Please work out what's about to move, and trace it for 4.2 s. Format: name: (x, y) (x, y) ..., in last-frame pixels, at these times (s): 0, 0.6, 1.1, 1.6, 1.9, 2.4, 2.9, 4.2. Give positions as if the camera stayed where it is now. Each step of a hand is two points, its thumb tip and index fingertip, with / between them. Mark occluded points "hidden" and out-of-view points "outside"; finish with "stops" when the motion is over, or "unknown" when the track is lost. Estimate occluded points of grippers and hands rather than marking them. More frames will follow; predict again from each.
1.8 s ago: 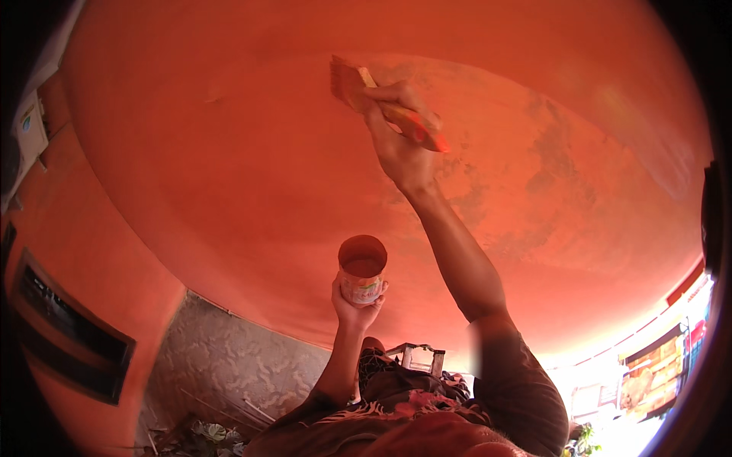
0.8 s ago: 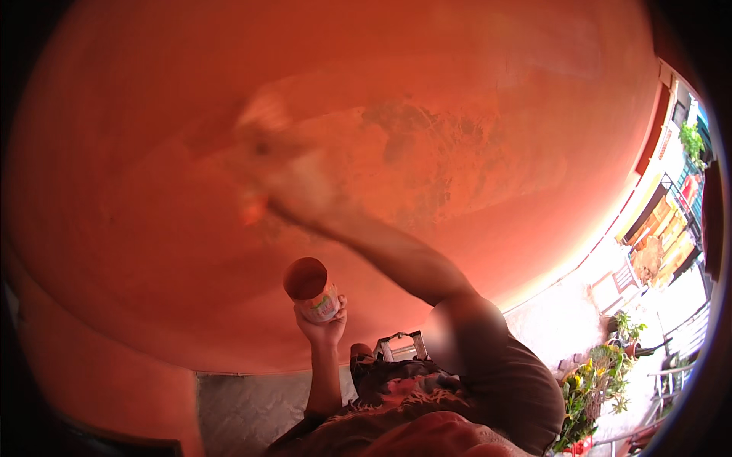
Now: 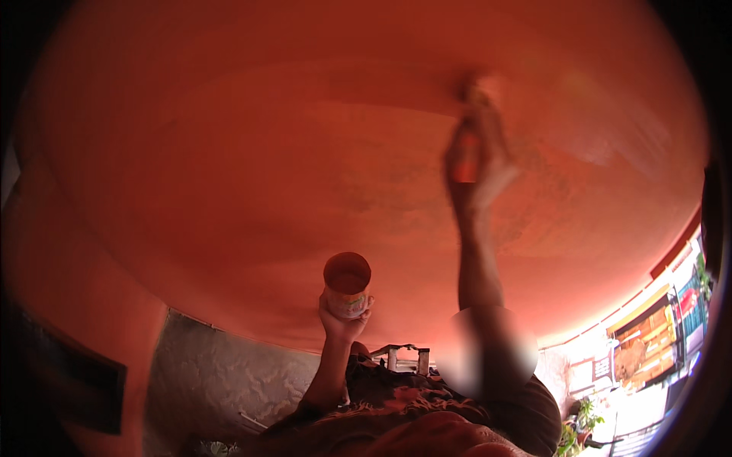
wooden paintbrush with orange tip: (475, 120) (533, 115) (245, 100) (564, 111) (371, 78) (394, 96) (637, 202) (527, 174)
plastic cup of orange paint: (347, 284) (346, 283) (356, 281) (360, 282) (364, 280) (355, 290) (377, 286) (351, 280)
left hand: (324, 289)/(355, 280) (324, 287)/(347, 276) (332, 284)/(349, 277) (333, 285)/(355, 276) (336, 281)/(359, 272) (336, 288)/(366, 283) (364, 283)/(392, 284) (347, 273)/(374, 283)
right hand: (469, 123)/(474, 94) (542, 112)/(542, 110) (249, 123)/(228, 100) (557, 106)/(553, 110) (354, 107)/(351, 60) (375, 116)/(370, 89) (637, 199)/(633, 198) (526, 177)/(524, 170)

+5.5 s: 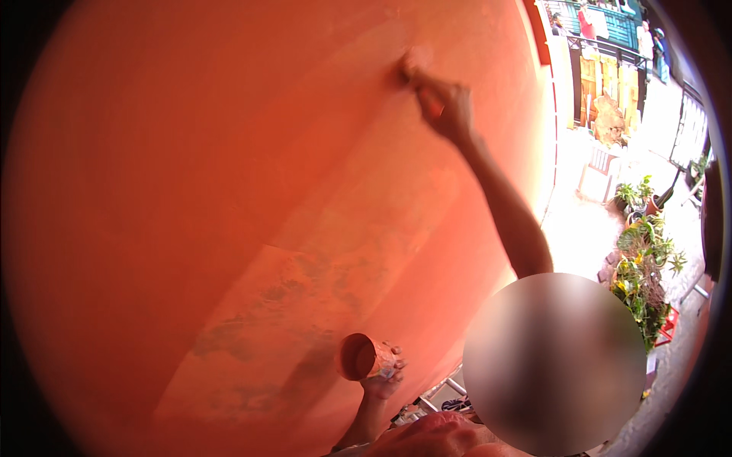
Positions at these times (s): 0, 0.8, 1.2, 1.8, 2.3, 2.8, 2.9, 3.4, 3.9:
wooden paintbrush with orange tip: (422, 83) (425, 99) (382, 145) (394, 110) (391, 98) (358, 119) (278, 177) (382, 51) (129, 252)
plastic cup of orange paint: (367, 358) (369, 357) (368, 354) (368, 359) (375, 349) (376, 354) (374, 358) (368, 369) (369, 374)
left hand: (358, 355)/(383, 344) (357, 356)/(383, 344) (359, 354)/(383, 341) (358, 359)/(382, 346) (362, 354)/(392, 336) (362, 360)/(386, 338) (361, 367)/(384, 343) (356, 380)/(372, 358) (355, 385)/(366, 359)
right hand: (421, 89)/(410, 76) (428, 103)/(413, 89) (385, 145)/(385, 139) (397, 120)/(387, 108) (394, 94)/(388, 93) (352, 124)/(345, 115) (272, 196)/(269, 185) (383, 50)/(387, 47) (144, 281)/(108, 256)

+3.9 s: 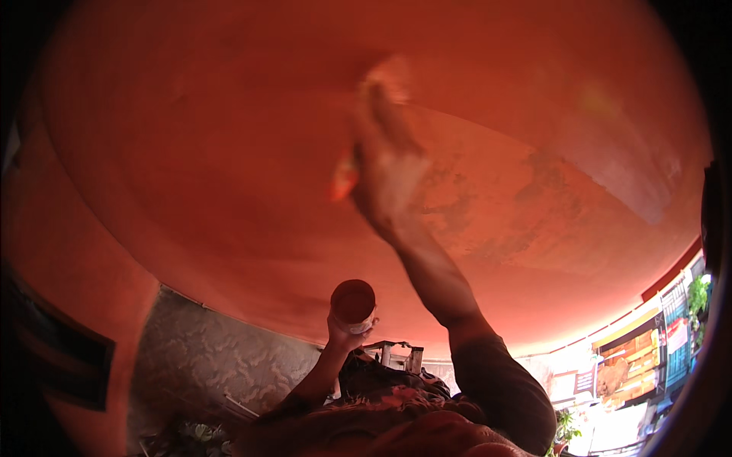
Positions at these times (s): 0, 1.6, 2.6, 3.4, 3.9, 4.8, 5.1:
wooden paintbrush with orange tip: (372, 117) (514, 141) (545, 141) (395, 205) (464, 281) (467, 335) (435, 323)
plastic cup of orange paint: (353, 306) (361, 311) (361, 308) (348, 305) (363, 310) (409, 345) (402, 342)
left hand: (338, 302)/(364, 297) (345, 308)/(371, 302) (346, 306)/(370, 300) (336, 303)/(363, 299) (344, 301)/(380, 302) (384, 321)/(415, 320) (378, 316)/(406, 317)
right hand: (356, 138)/(357, 102) (510, 137)/(508, 134) (544, 144)/(544, 140) (389, 201)/(386, 199) (472, 283)/(474, 280) (452, 343)/(455, 340) (419, 330)/(430, 328)

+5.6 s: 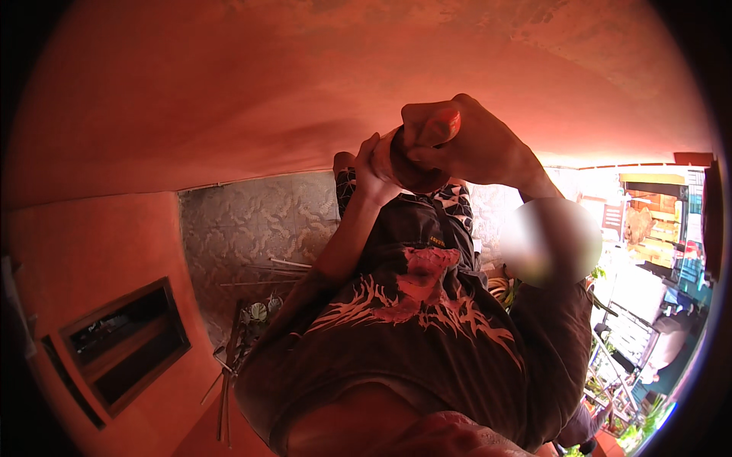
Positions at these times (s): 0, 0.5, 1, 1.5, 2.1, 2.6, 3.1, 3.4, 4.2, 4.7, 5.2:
wooden paintbrush with orange tip: (430, 135) (458, 124) (447, 129) (457, 126) (479, 107) (489, 136) (479, 142) (468, 140) (483, 93) (460, 123) (465, 109)
plastic cup of orange paint: (407, 159) (414, 152) (421, 151) (429, 149) (432, 144) (436, 148) (441, 157) (439, 161) (428, 135) stops
left hand: (370, 132)/(403, 125) (370, 132)/(407, 121) (378, 131)/(413, 130) (386, 131)/(419, 128) (389, 125)/(425, 125) (394, 130)/(422, 128) (399, 132)/(429, 132) (398, 136)/(429, 132) (380, 127)/(413, 120) (384, 121)/(421, 110) (385, 121)/(420, 115)
right hand: (416, 152)/(422, 144) (439, 139)/(446, 132) (434, 141)/(454, 133) (467, 135)/(465, 128) (464, 123)/(482, 114) (512, 147)/(500, 150) (504, 154)/(488, 151) (499, 144)/(486, 142) (460, 102)/(482, 101) (454, 114)/(442, 95) (455, 105)/(446, 86)

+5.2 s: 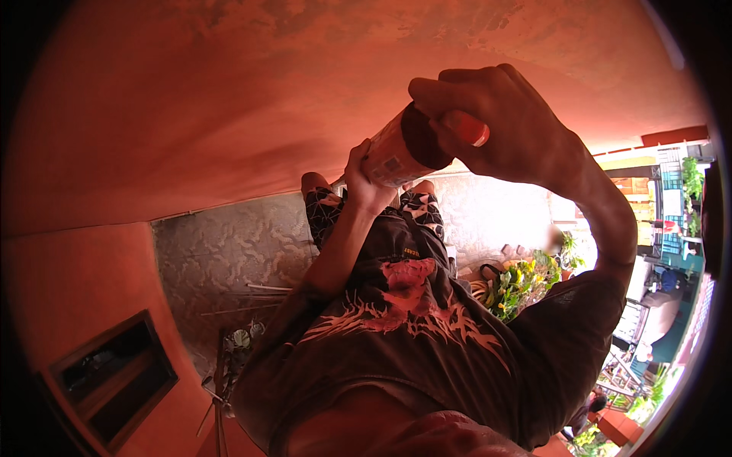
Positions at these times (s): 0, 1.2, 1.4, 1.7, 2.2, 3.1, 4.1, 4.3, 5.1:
wooden paintbrush with orange tip: (453, 126) (471, 111) (477, 103) (462, 104) (436, 92) outside outside (91, 51) outside
plastic cup of orange paint: (405, 147) (401, 150) (398, 144) (390, 140) (377, 122) (275, 127) (305, 124) (267, 144) (266, 155)
left hand: (358, 139)/(393, 130) (354, 137)/(388, 134) (348, 136)/(384, 129) (348, 143)/(378, 131) (338, 124)/(366, 113) (248, 140)/(272, 115) (274, 129)/(306, 110) (239, 155)/(273, 129) (241, 167)/(262, 143)
right hand: (441, 121)/(433, 102) (477, 130)/(464, 129) (505, 104)/(509, 87) (499, 101)/(492, 85) (458, 91)/(451, 84) outside outside (101, 86)/(68, 60) (158, 7)/outside

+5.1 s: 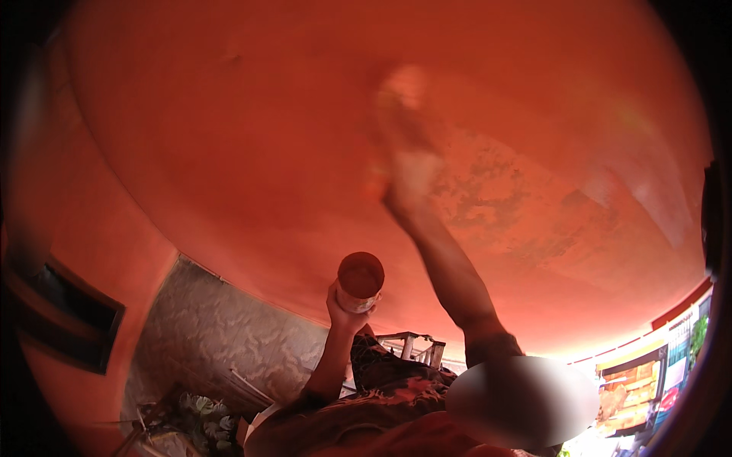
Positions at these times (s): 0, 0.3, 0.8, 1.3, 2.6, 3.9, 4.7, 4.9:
wooden paintbrush with orange tip: (395, 120) (354, 107) (526, 181) (303, 108) (628, 252) (537, 227) (591, 253) (567, 258)
plastic cup of orange paint: (359, 282) (355, 285) (371, 280) (359, 285) (449, 286) (414, 281) (426, 282) (428, 283)
left hand: (336, 280)/(361, 272) (333, 283)/(358, 274) (348, 275)/(367, 272) (336, 281)/(360, 274) (440, 281)/(462, 288) (412, 276)/(428, 286) (428, 282)/(443, 289) (430, 282)/(445, 289)
right hand: (388, 140)/(391, 102) (344, 119)/(336, 89) (516, 175)/(528, 160) (302, 125)/(295, 105) (624, 252)/(626, 247) (528, 240)/(534, 222) (591, 255)/(593, 247) (570, 261)/(570, 253)

